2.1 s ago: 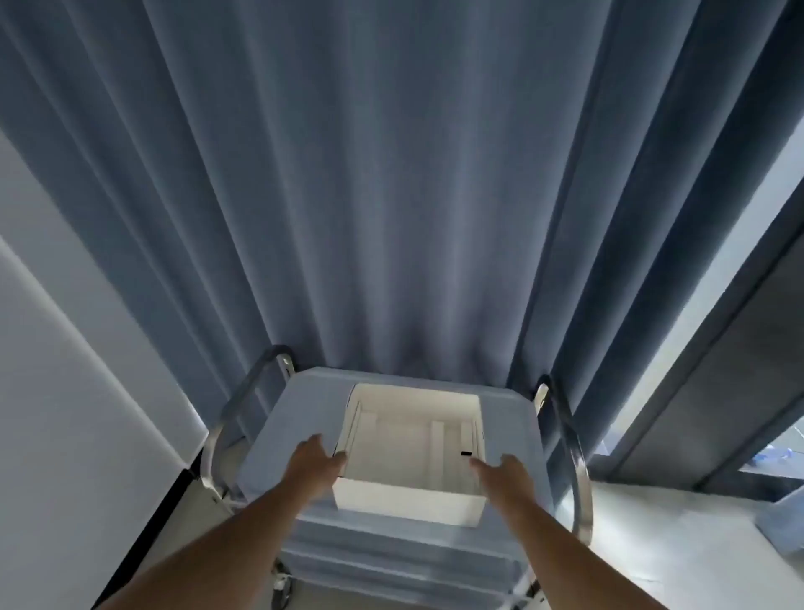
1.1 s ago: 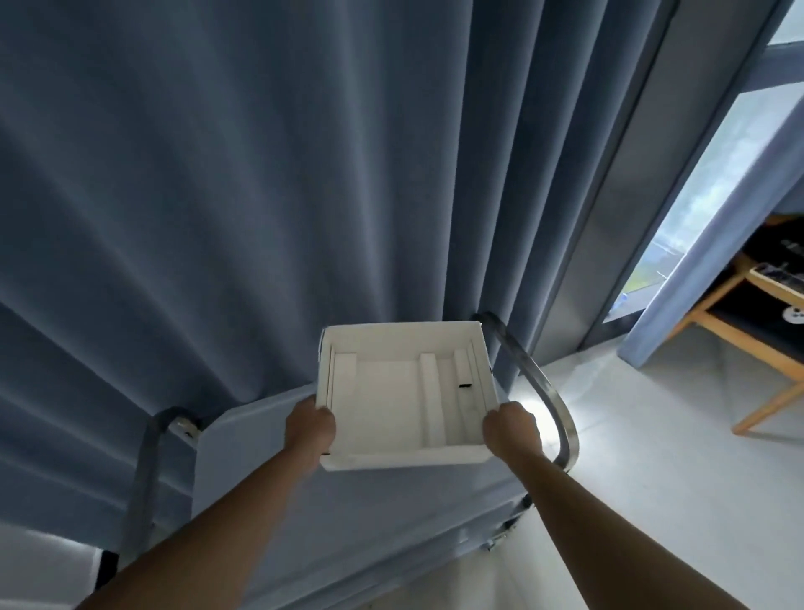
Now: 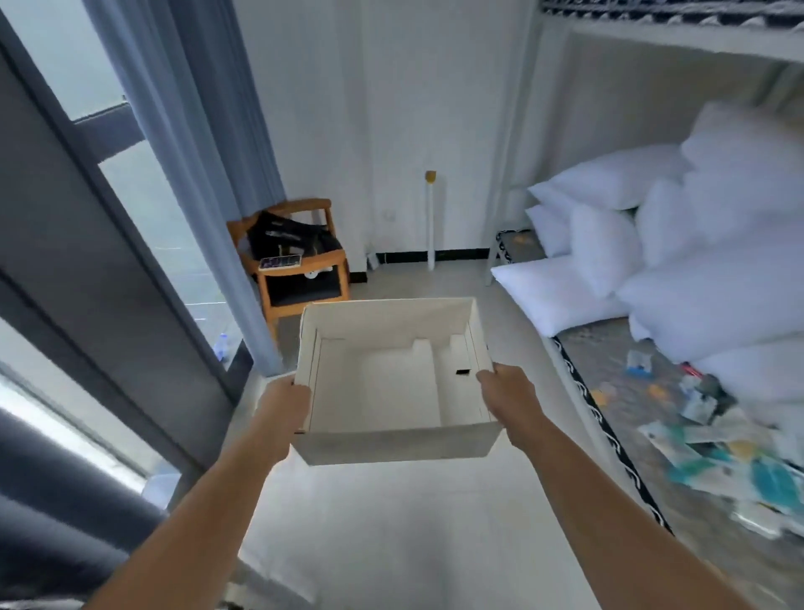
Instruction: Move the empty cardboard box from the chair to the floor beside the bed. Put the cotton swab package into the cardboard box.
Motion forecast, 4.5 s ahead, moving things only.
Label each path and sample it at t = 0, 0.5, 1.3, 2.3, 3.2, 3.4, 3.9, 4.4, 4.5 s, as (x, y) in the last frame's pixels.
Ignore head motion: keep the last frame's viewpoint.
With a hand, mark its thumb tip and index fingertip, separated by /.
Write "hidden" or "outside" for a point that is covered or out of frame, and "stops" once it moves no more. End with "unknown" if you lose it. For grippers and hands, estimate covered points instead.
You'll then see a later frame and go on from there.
white cardboard box: (394, 380) (510, 322) (615, 448) (780, 569) stops
clear blue-topped cotton swab packet: hidden hidden hidden (729, 477) (729, 477) (728, 475) (739, 461) (791, 486) outside
clear blue-topped cotton swab packet: hidden hidden hidden (765, 480) (765, 480) (765, 480) (765, 480) (765, 480) (746, 475)
left hand: (300, 397)/(316, 397) (442, 304)/(440, 308) (581, 391)/(568, 394) (724, 497)/(709, 506) (682, 474)/(683, 462) (712, 484)/(701, 464) (745, 465)/(741, 461) (755, 472)/(778, 462) (741, 476)/(747, 462)
right hand: (489, 378)/(479, 387) (589, 366)/(578, 368) (662, 537)/(640, 530) outside (730, 497)/(729, 495) (729, 486)/(723, 487) (744, 477)/(732, 486) (785, 485)/(786, 486) (792, 500)/(796, 502)

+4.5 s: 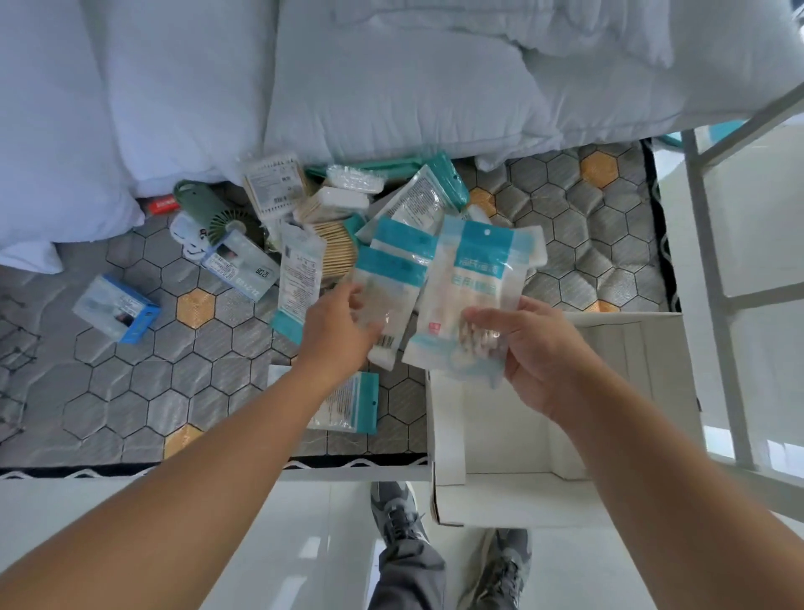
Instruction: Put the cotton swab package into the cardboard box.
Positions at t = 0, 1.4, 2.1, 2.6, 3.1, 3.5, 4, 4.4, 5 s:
clear blue-topped cotton swab packet: (470, 299) (540, 374) (516, 407) (534, 431) stops
clear blue-topped cotton swab packet: (383, 302) (405, 259) (514, 398) (534, 420) (518, 393) (499, 383) (510, 408) stops
clear blue-topped cotton swab packet: (404, 241) (404, 241) (404, 241) (404, 241) (404, 241) (404, 241) (404, 241) (392, 304) (426, 266)
left hand: (387, 322)/(362, 284) (424, 318)/(408, 280) (486, 433)/(480, 389) (509, 397)/(531, 367) (486, 436)/(500, 380) (484, 441)/(492, 372) (436, 325)/(432, 319) (401, 341)/(356, 333) (428, 305)/(411, 291)
right hand: (464, 321)/(461, 304) (536, 399)/(534, 384) (532, 453)/(510, 432) (542, 424)/(544, 365) (518, 388)/(517, 395) (516, 441)/(495, 386) (510, 445)/(494, 385) (512, 399)/(504, 392) (449, 290)/(454, 287)

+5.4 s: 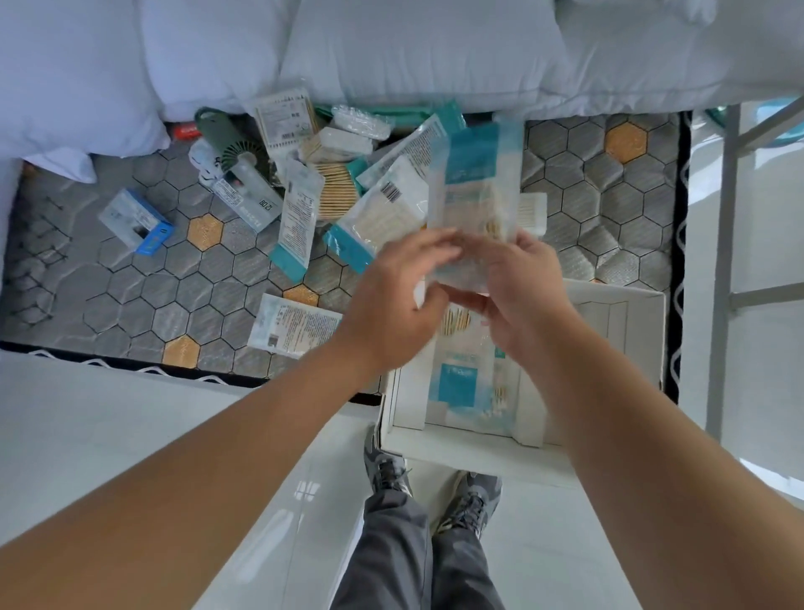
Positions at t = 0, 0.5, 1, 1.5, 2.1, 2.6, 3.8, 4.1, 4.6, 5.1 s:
clear blue-topped cotton swab packet: (475, 201) (516, 218) (532, 215) (473, 253) (599, 286) (571, 381) (584, 374) (571, 380) (510, 399) (487, 348)
clear blue-topped cotton swab packet: (381, 216) (399, 213) (391, 201) (446, 272) (504, 320) (462, 371) (479, 349) (467, 343) (432, 375) (432, 375)
left hand: (438, 281)/(455, 239) (369, 235)/(346, 213) (379, 193)/(372, 191) (437, 237)/(452, 222) (481, 369)/(470, 335) (454, 407)/(434, 360) (494, 408)/(480, 363) (467, 418)/(492, 377) (504, 398)/(501, 368) (473, 366)/(484, 361)
right hand: (459, 236)/(460, 232) (502, 243)/(504, 245) (505, 246)/(508, 246) (454, 307)/(473, 244) (519, 330)/(525, 322) (559, 411)/(570, 401) (578, 399)/(606, 398) (573, 396)/(605, 398) (547, 378)/(563, 316) (481, 416)/(474, 361)

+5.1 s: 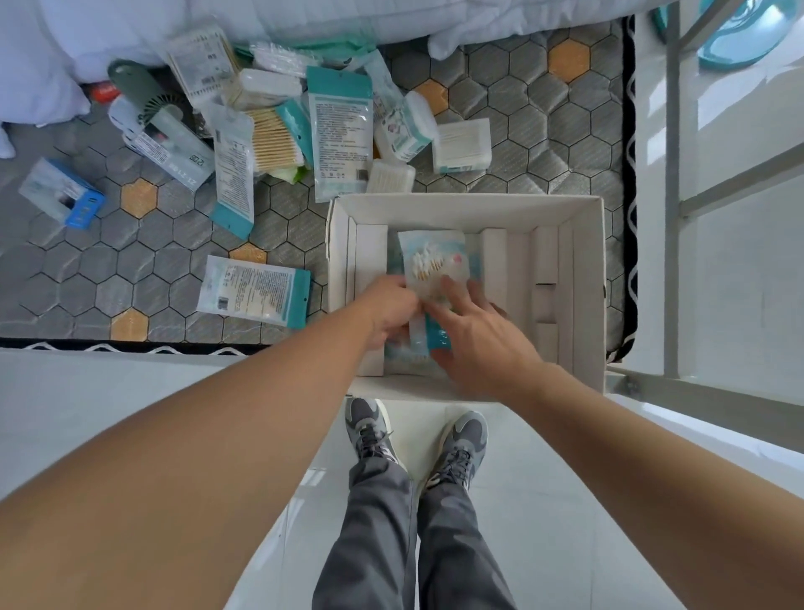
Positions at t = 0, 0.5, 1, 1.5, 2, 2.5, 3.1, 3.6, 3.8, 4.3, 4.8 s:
clear blue-topped cotton swab packet: (436, 279) (445, 271) (442, 310) (442, 310) (442, 310) (442, 310) (442, 310) (442, 310) (442, 310) (442, 310) hidden
green-topped floral cotton swab packet: (254, 292) (254, 292) (254, 292) (254, 291) (234, 275) (129, 280) (110, 231) (142, 163) (174, 177) (305, 278) (453, 331)
green-topped floral cotton swab packet: (234, 172) (234, 172) (234, 172) (234, 172) (234, 172) (227, 172) (188, 62) (272, 126) (319, 147) (501, 180) (593, 236)
left hand: (426, 302)/(438, 297) (411, 293)/(416, 254) (358, 266)/(367, 265) (239, 337)/(239, 269) (231, 298)/(226, 295) (182, 304)/(172, 291) (179, 263)/(175, 250) (253, 207)/(253, 197) (282, 225)/(287, 213) (364, 271)/(362, 268) (444, 324)/(443, 312)
right hand: (436, 349)/(426, 296) (430, 327)/(435, 273) (434, 316)/(435, 306) (385, 238)/(378, 239) (238, 182)/(228, 185) (272, 215)/(225, 168) (205, 55)/(213, 78) (258, 192)/(274, 166) (303, 206)/(318, 179) (467, 212)/(487, 194) (559, 259)/(572, 249)

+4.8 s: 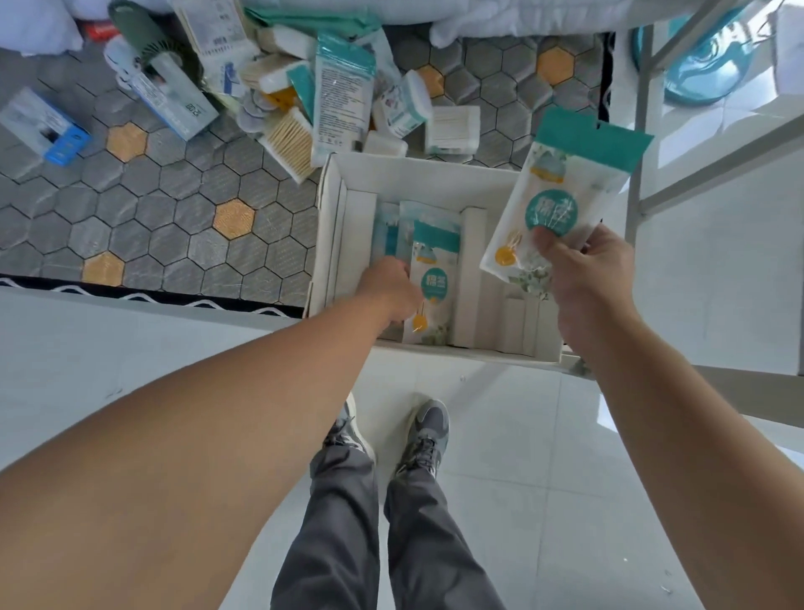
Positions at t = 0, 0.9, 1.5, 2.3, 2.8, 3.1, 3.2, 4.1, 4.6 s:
green-topped floral cotton swab packet: (563, 201) (437, 290) (407, 266) (403, 256) (405, 256) (397, 261) stops
green-topped floral cotton swab packet: (342, 101) (342, 101) (342, 101) (342, 101) (342, 101) (342, 101) (342, 101) (338, 59) (394, 5)
green-topped floral cotton swab packet: hidden hidden hidden (382, 54) (382, 54) (382, 54) (382, 54) (361, 50) (423, 53)
left hand: (423, 290)/(422, 280) (433, 257)/(428, 235) (400, 283)/(385, 227) (389, 270)/(403, 221) (387, 252)/(413, 205) (305, 118)/(308, 112) (282, 133)/(284, 129) (329, 26)/(329, 65) outside
right hand: (532, 226)/(544, 217) (453, 302)/(454, 270) (416, 240)/(430, 235) (407, 278)/(409, 225) (413, 265)/(411, 228) (423, 154)/(419, 158) (404, 109)/(399, 114) (316, 91)/(350, 95) (392, 32)/(396, 70)

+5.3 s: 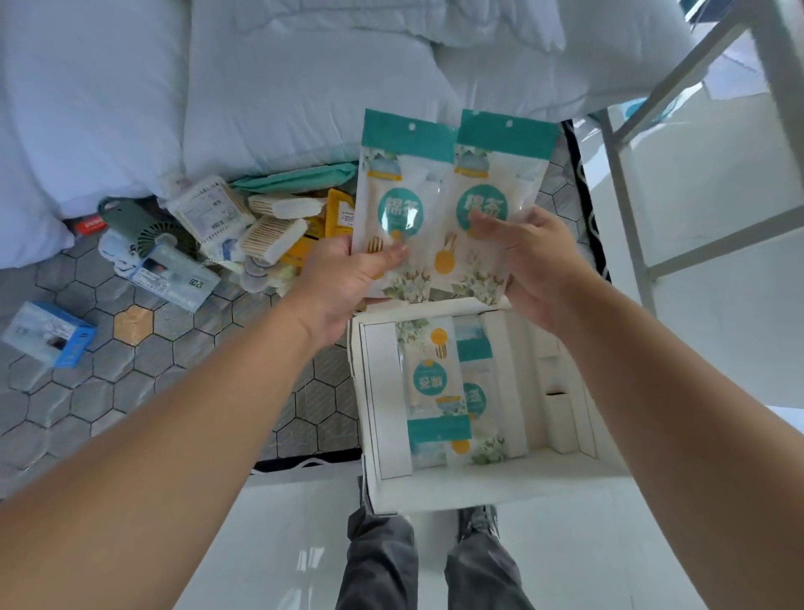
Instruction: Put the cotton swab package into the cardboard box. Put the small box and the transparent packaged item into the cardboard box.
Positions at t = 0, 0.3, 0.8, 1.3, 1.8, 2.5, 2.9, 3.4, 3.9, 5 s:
green-topped floral cotton swab packet: (402, 208) (402, 278) (374, 361) (397, 371) (436, 359) (478, 407) (480, 384) (472, 380) (466, 379) (467, 409)
green-topped floral cotton swab packet: (487, 208) (508, 254) (481, 389) (442, 404) (432, 381) stops
left hand: (408, 252)/(404, 244) (424, 322)/(412, 298) (384, 380)/(383, 367) (401, 390)/(399, 388) (454, 383)/(447, 372) (451, 441)/(450, 408) (464, 379)/(465, 370) (454, 414)/(443, 351) (438, 431)/(427, 369) (287, 324)/(280, 309)
right hand: (468, 224)/(462, 211) (500, 268)/(493, 267) (492, 393)/(490, 390) (454, 411)/(456, 408) (505, 416)/(477, 394) (497, 349)/(504, 340) (475, 403)/(473, 354) (462, 411)/(464, 352) (448, 397)/(444, 346) (415, 321)/(415, 320)

